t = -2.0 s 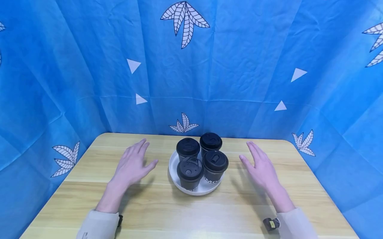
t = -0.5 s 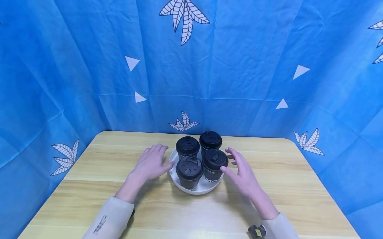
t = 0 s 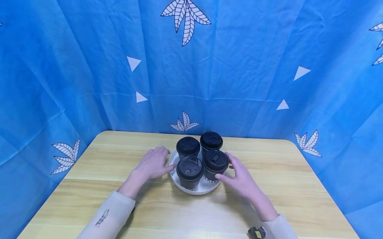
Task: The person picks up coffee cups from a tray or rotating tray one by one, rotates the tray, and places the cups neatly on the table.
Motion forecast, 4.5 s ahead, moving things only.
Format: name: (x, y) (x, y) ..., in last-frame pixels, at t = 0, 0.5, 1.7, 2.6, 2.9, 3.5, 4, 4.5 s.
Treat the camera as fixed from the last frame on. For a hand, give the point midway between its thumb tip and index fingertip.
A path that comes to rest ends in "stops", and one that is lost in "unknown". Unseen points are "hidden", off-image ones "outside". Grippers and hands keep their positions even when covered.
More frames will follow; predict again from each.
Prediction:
black lidded coffee cup: (215, 165) (215, 165) (215, 166) (217, 163) (220, 161) (226, 158) (232, 155) (240, 154)
right hand: (219, 163) (216, 166) (215, 168) (218, 165) (219, 163) (225, 160) (231, 157) (239, 156)

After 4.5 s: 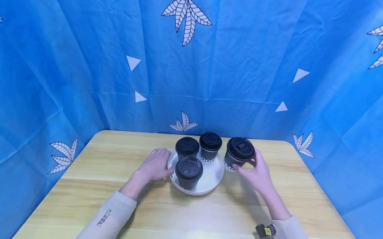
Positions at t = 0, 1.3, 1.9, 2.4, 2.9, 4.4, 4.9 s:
black lidded coffee cup: (239, 154) (256, 150) (265, 150) (270, 150) (253, 141) (273, 147) (272, 146)
right hand: (238, 156) (256, 152) (265, 151) (270, 152) unknown

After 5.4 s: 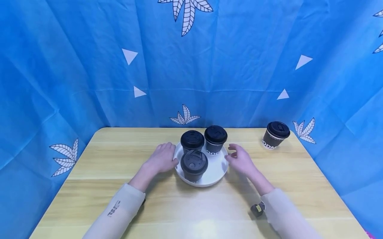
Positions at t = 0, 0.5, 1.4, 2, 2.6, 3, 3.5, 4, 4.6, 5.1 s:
black lidded coffee cup: (215, 140) (216, 141) (220, 146) (221, 152) (221, 156) (220, 159) (219, 161) (219, 161) (219, 161) (222, 159)
black lidded coffee cup: (192, 141) (193, 141) (196, 141) (199, 141) (201, 141) (204, 141) stops
black lidded coffee cup: (194, 166) (191, 165) (185, 162) (181, 156) (180, 152) (181, 148) stops
left hand: (173, 155) (173, 152) (171, 155) (171, 149) (169, 164) (174, 163) (172, 161) stops
right hand: (226, 151) (224, 156) (226, 160) (225, 158) (225, 164) (225, 167) (224, 161) (217, 160) (215, 162) (219, 158)

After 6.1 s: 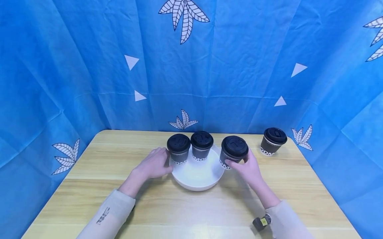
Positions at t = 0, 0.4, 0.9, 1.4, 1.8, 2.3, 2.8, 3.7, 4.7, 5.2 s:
black lidded coffee cup: (233, 152) (240, 148) (247, 143) (249, 140) stops
black lidded coffee cup: (179, 149) (179, 149) (179, 149) (179, 149) (179, 149) (179, 149) (179, 149) (179, 149) (182, 145) (184, 143)
right hand: (230, 152) (237, 148) (244, 142) (246, 140) (247, 140) (247, 144) (253, 149) (223, 159) (221, 167) (223, 168)

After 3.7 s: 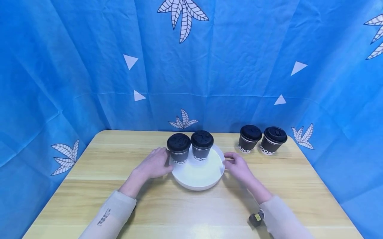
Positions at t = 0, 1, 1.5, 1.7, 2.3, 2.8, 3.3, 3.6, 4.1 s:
black lidded coffee cup: (202, 145) (204, 146) (206, 147) (207, 148) (208, 149) (209, 151) stops
black lidded coffee cup: (179, 149) (182, 145) (184, 142) (186, 142) (189, 139) (193, 139) (196, 138) stops
left hand: (169, 163) (168, 162) (169, 161) (169, 158) (169, 153) (171, 152) (170, 157) stops
right hand: (223, 158) (221, 166) (223, 167) (225, 162) (221, 155) (221, 160) (221, 164) (223, 163) (219, 156)

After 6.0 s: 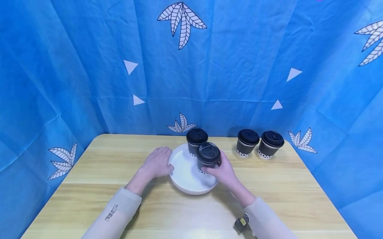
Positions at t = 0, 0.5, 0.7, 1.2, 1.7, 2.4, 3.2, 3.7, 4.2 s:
black lidded coffee cup: (208, 158) (212, 155) (215, 153) (225, 152) (238, 156) (259, 161) (276, 161) (282, 161) (283, 161)
right hand: (206, 159) (209, 156) (212, 155) (223, 154) (235, 157) (256, 161) (275, 162) (281, 163) (287, 158)

